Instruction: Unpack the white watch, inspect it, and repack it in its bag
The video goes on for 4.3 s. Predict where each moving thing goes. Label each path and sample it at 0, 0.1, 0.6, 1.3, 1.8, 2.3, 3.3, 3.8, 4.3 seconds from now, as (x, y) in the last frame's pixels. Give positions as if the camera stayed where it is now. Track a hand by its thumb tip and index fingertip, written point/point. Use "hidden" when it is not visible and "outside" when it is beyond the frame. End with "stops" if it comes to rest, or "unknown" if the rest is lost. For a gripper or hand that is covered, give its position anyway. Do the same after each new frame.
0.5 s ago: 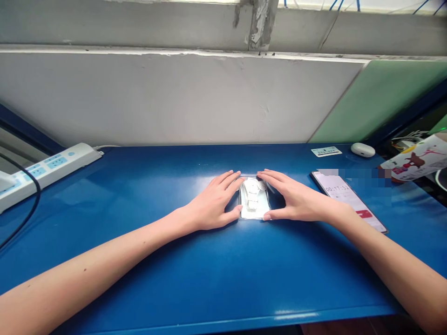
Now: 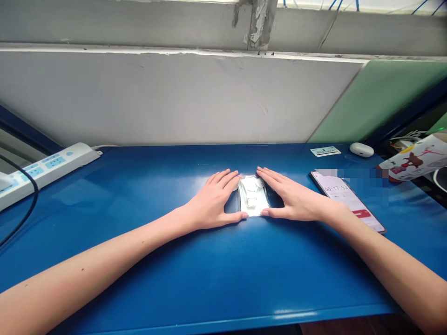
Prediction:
clear plastic bag with white watch: (253, 195) (253, 196) (251, 193) (252, 194) (251, 194) (251, 193) (245, 187) stops
left hand: (247, 218)/(244, 178) (246, 217)/(241, 177) (243, 213)/(240, 176) (244, 213)/(240, 175) (246, 214)/(241, 175) (245, 214)/(241, 175) (228, 196)/(238, 176) (239, 202)/(241, 178) (238, 202)/(241, 178)
right hand: (263, 215)/(257, 172) (264, 215)/(258, 171) (262, 215)/(257, 170) (263, 215)/(256, 171) (263, 215)/(258, 169) (263, 215)/(259, 169) (264, 189)/(263, 180) (263, 196)/(257, 174) (263, 203)/(256, 173)

